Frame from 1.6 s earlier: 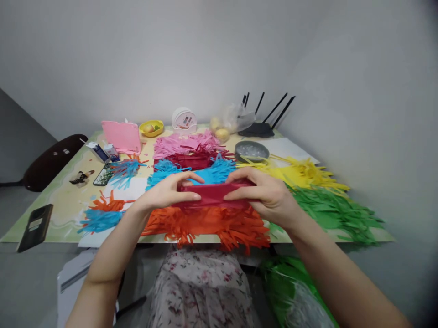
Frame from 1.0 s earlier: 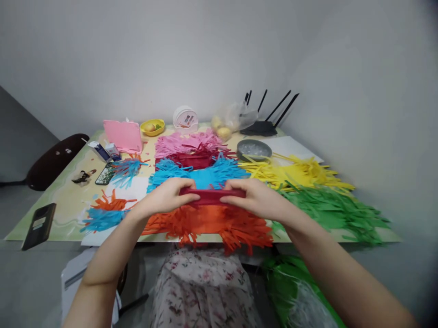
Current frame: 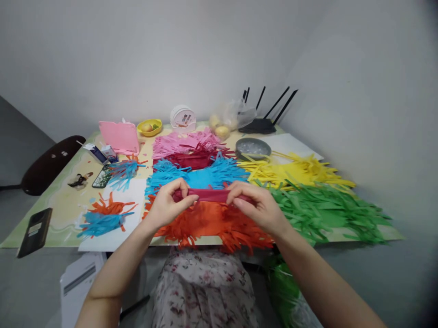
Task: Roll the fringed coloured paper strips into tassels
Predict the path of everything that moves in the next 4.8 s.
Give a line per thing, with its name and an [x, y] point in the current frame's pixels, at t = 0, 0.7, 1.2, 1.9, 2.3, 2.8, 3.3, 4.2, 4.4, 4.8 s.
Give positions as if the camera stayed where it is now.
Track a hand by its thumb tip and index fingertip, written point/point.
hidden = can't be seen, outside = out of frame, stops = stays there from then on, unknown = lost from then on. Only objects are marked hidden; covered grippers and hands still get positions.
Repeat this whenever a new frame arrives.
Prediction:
dark red fringed paper strip: [211, 196] [208, 195] [207, 197] [208, 201] [209, 208] [211, 211] [199, 198] [182, 170] [181, 175] [181, 180]
left hand: [197, 196]/[186, 200] [195, 194]/[198, 192] [197, 201]/[193, 200] [193, 202]/[197, 203] [201, 214]/[204, 204] [207, 210]/[208, 213] [193, 200]/[201, 200] [168, 156]/[171, 160] [173, 161]/[175, 164] [182, 167]/[182, 169]
right hand: [230, 199]/[230, 207] [225, 195]/[218, 194] [224, 199]/[217, 193] [226, 204]/[220, 203] [228, 210]/[219, 210] [230, 218]/[215, 212] [199, 206]/[200, 208] [240, 134]/[242, 134] [236, 143]/[239, 140] [231, 141]/[230, 142]

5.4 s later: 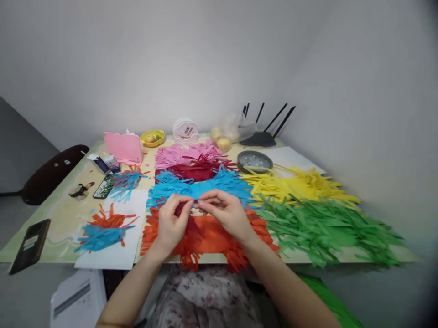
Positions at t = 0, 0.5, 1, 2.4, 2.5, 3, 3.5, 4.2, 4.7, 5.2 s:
dark red fringed paper strip: [188, 215] [189, 235] [192, 235] [193, 233] [192, 234] [84, 204] [120, 184] [125, 185] stops
dark red fringed paper strip: [196, 170] [196, 170] [196, 170] [196, 170] [196, 170] [196, 170] [196, 170] [194, 173] [196, 167] [148, 137]
small clear plastic fastener: [197, 201] [197, 213] [199, 215] [202, 216] [199, 219] hidden hidden hidden hidden hidden
left hand: [191, 202]/[194, 204] [193, 212]/[195, 215] [196, 215]/[198, 216] [199, 218]/[198, 217] [197, 217]/[197, 217] [78, 185]/[83, 184] [145, 178]/[142, 174] [185, 173]/[184, 171] [192, 157]/[193, 154] [129, 122]/[132, 121]
right hand: [198, 205]/[199, 202] [199, 213]/[199, 210] [202, 216]/[201, 216] [204, 212]/[206, 217] [204, 210]/[207, 216] [202, 209]/[202, 199] [213, 179]/[210, 177] [202, 173]/[202, 174] [195, 179]/[194, 173] [206, 162]/[206, 162]

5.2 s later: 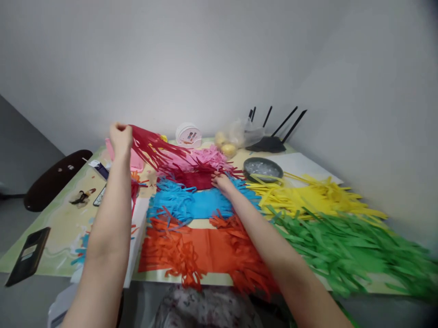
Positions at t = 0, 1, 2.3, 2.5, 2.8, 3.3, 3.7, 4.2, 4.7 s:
dark red fringed paper strip: [149, 144] [210, 222] [223, 248] [226, 250] [217, 244] [220, 246] [218, 244] [214, 245] [215, 245]
left hand: [130, 130]/[132, 129] [188, 220]/[195, 218] [212, 247]/[200, 249] [207, 244]/[197, 248] [206, 240]/[199, 248] [198, 239]/[201, 244] [205, 239]/[187, 252] [202, 237]/[198, 234] [202, 242]/[198, 242]
right hand: [211, 170]/[210, 169] [234, 225]/[220, 216] [262, 249]/[237, 254] [244, 261]/[221, 224] [228, 243]/[237, 251] [244, 242]/[244, 251] [235, 239]/[235, 240] [235, 241]/[229, 238] [236, 246]/[229, 247]

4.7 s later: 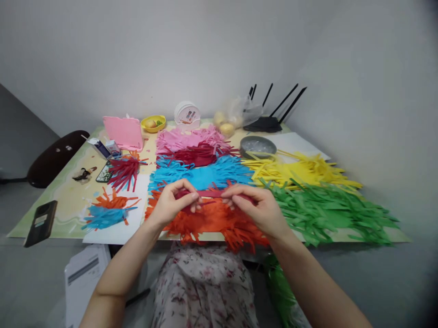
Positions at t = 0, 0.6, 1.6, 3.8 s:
dark red fringed paper strip: [210, 193] [210, 195] [215, 209] [185, 176]
left hand: [200, 194]/[195, 197] [200, 195]/[201, 195] [210, 207]/[213, 210] [186, 165]/[185, 167]
right hand: [228, 197]/[222, 199] [226, 196]/[220, 194] [232, 217]/[217, 207] [247, 141]/[249, 140]

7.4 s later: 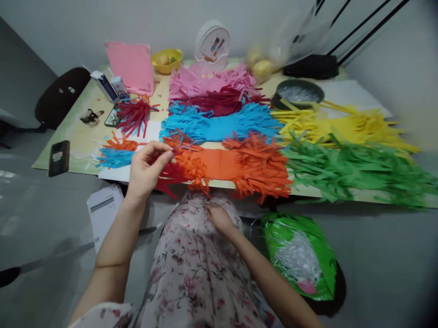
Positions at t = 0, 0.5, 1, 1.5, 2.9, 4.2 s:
dark red fringed paper strip: [168, 173] [215, 169] [222, 160] [222, 148] [175, 157] [109, 160]
small clear plastic fastener: hidden [222, 168] [227, 157] [230, 144] hidden hidden
left hand: [174, 153]/[172, 153] [218, 166]/[218, 169] [225, 158]/[224, 162] [228, 144]/[227, 146] [163, 146]/[167, 148] [130, 155]/[136, 153]
right hand: [202, 212]/[203, 210] [222, 168]/[228, 170] [225, 157]/[227, 161] [228, 141]/[230, 148] [194, 140]/[192, 142] [138, 163]/[137, 152]

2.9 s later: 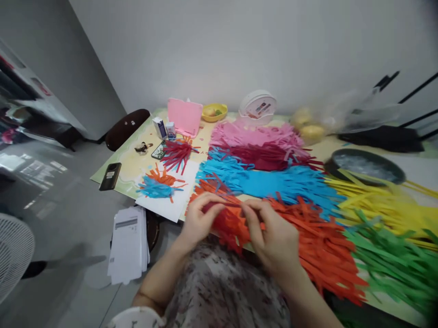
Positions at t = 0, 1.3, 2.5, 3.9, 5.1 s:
dark red fringed paper strip: [222, 214] [149, 185] [144, 186] stops
pink fringed paper strip: [255, 137] [255, 137] [248, 118] [292, 106] [287, 110]
left hand: [212, 200]/[215, 201] [169, 186]/[174, 184] [165, 187]/[165, 178] [164, 184]/[161, 176] [249, 98]/[254, 97]
right hand: [250, 210]/[245, 207] [175, 195]/[175, 184] [261, 98]/[257, 103] [343, 52]/[334, 52] [344, 81]/[349, 85]

